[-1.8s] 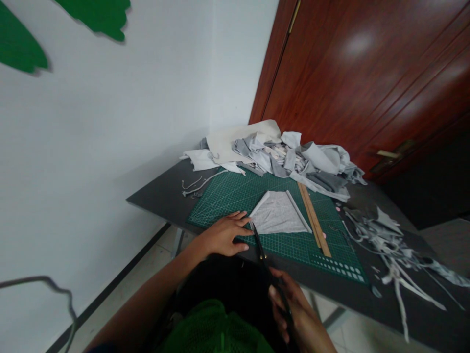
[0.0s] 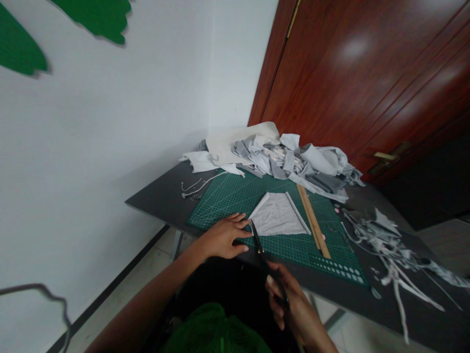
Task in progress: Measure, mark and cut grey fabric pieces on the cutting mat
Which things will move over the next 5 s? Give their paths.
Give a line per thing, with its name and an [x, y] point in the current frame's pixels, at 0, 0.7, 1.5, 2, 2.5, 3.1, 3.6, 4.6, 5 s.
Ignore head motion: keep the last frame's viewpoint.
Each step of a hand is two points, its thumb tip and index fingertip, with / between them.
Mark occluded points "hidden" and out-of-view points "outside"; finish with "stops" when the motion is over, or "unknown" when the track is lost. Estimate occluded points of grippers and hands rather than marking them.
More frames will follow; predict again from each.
black tailor scissors: [266, 263] [269, 270] [307, 267] [308, 275] [309, 278] [291, 259] [294, 269] [265, 290] [262, 282]
light grey fabric piece: [278, 216] [278, 216] [288, 231] [291, 232] [278, 232] stops
left hand: [245, 251]/[253, 238] [245, 251]/[253, 237] [260, 285]/[266, 250] [285, 246]/[269, 245] [257, 231]/[268, 231] [248, 229]/[257, 227] [244, 230]/[246, 229] [243, 230]/[243, 226] [242, 230]/[243, 225]
right hand: [268, 274]/[265, 266] [275, 283]/[271, 270] [313, 277]/[309, 279] [314, 287]/[306, 281] [314, 292]/[308, 282] [298, 265]/[293, 261] [299, 282]/[294, 274] [277, 314]/[270, 303] [268, 299]/[263, 292]

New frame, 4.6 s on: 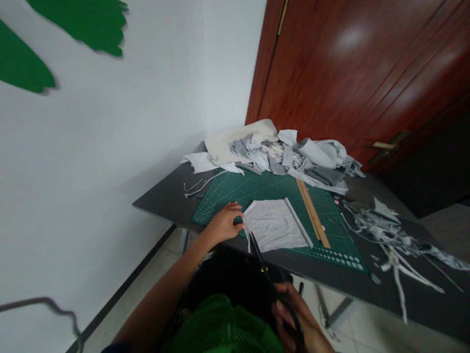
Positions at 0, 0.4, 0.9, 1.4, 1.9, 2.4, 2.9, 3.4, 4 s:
black tailor scissors: [267, 278] [264, 272] [262, 269] [262, 270] [261, 270] [262, 270] [260, 268] [257, 259] [263, 269]
right hand: [278, 299]/[272, 291] [269, 286]/[266, 281] [264, 283]/[262, 277] [264, 285]/[261, 278] [264, 286]/[261, 279] [270, 283]/[265, 278] [265, 282]/[263, 279] [261, 270]/[261, 269] [270, 283]/[266, 280]

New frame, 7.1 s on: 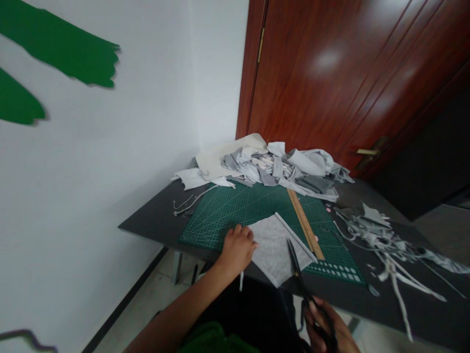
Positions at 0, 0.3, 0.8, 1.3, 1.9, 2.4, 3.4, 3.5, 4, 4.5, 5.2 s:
black tailor scissors: [303, 287] [300, 278] [300, 271] [285, 282] [262, 295] [252, 284] [252, 284] [252, 284] [252, 284] [251, 279] [247, 276]
thin grey fabric strip: [242, 280] [218, 274] [238, 267] [240, 266] [241, 267] [241, 264] stops
left hand: [257, 244]/[251, 238] [237, 242]/[240, 237] [240, 243]/[248, 244] [240, 246]/[240, 239] stops
right hand: [310, 301]/[304, 304] [308, 292]/[305, 289] [304, 279]/[305, 280] [296, 302]/[291, 290] [271, 316]/[267, 305] [254, 301]/[253, 296] [253, 301]/[253, 293] [254, 301]/[253, 294] [252, 303]/[253, 292] [256, 293]/[256, 291] [247, 288]/[252, 284]

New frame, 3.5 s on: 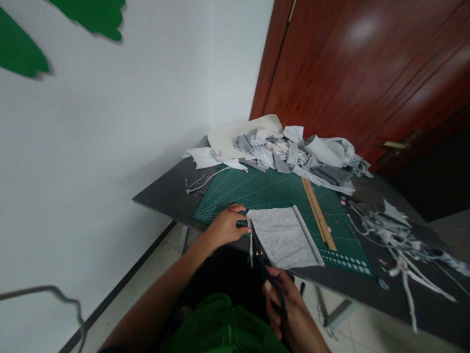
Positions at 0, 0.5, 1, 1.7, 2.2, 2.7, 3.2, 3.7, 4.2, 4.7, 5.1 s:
black tailor scissors: [264, 265] [263, 265] [264, 260] [260, 257] [261, 256] [262, 256] [261, 256] [261, 253] [258, 248] stops
left hand: [250, 231]/[250, 223] [249, 231]/[249, 223] [249, 230]/[251, 221] [249, 231]/[251, 222] [249, 230]/[254, 214] [247, 223]/[249, 216] [245, 223]/[247, 216] stops
right hand: [267, 280]/[262, 273] [265, 281]/[262, 271] [270, 273]/[267, 271] [262, 269]/[263, 264] [263, 268]/[263, 264] [263, 268]/[263, 263] [266, 269]/[265, 263] [264, 263]/[265, 259] [259, 257]/[261, 252] stops

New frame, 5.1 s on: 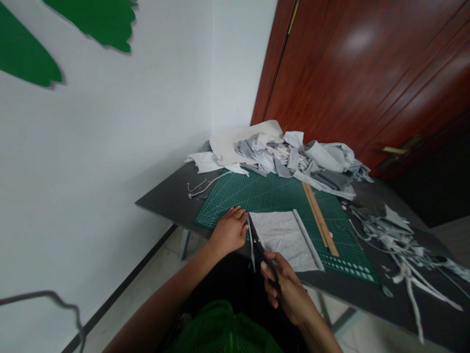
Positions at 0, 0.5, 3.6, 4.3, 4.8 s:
black tailor scissors: [260, 253] [260, 254] [290, 190] [289, 182] [287, 182]
light grey fabric piece: [284, 238] [284, 239] [293, 183] stops
thin grey fabric strip: [252, 247] [252, 247] hidden [241, 214] [253, 187]
right hand: [262, 262]/[263, 257] [261, 263]/[263, 257] [272, 204]/[274, 195] [272, 205]/[273, 194] [276, 207]/[273, 196]

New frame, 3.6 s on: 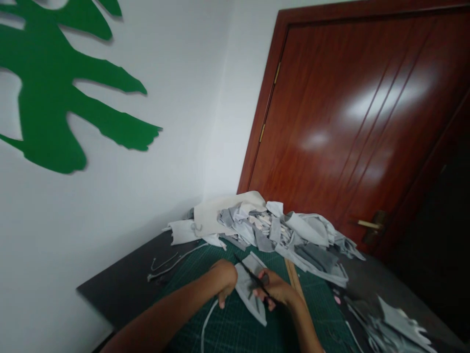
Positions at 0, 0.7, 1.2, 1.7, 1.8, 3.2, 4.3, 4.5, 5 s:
black tailor scissors: [257, 280] [256, 269] [255, 269] [261, 271] [261, 272] [267, 273] [267, 273] [267, 273] [263, 277]
light grey fabric piece: [249, 285] [249, 285] [249, 285] [249, 285] [249, 285] [249, 285] [249, 285] [249, 285] [262, 278]
thin grey fabric strip: hidden [211, 312] [231, 268] [233, 257] [234, 256] [242, 253] [342, 267] hidden hidden
right hand: [253, 295]/[257, 280] [253, 297]/[256, 279] [257, 300]/[255, 282] [282, 309]/[264, 284] [281, 308]/[264, 281] [248, 272]/[248, 259] [311, 265]/[310, 260] [275, 270]/[272, 265] [255, 290]/[255, 273]

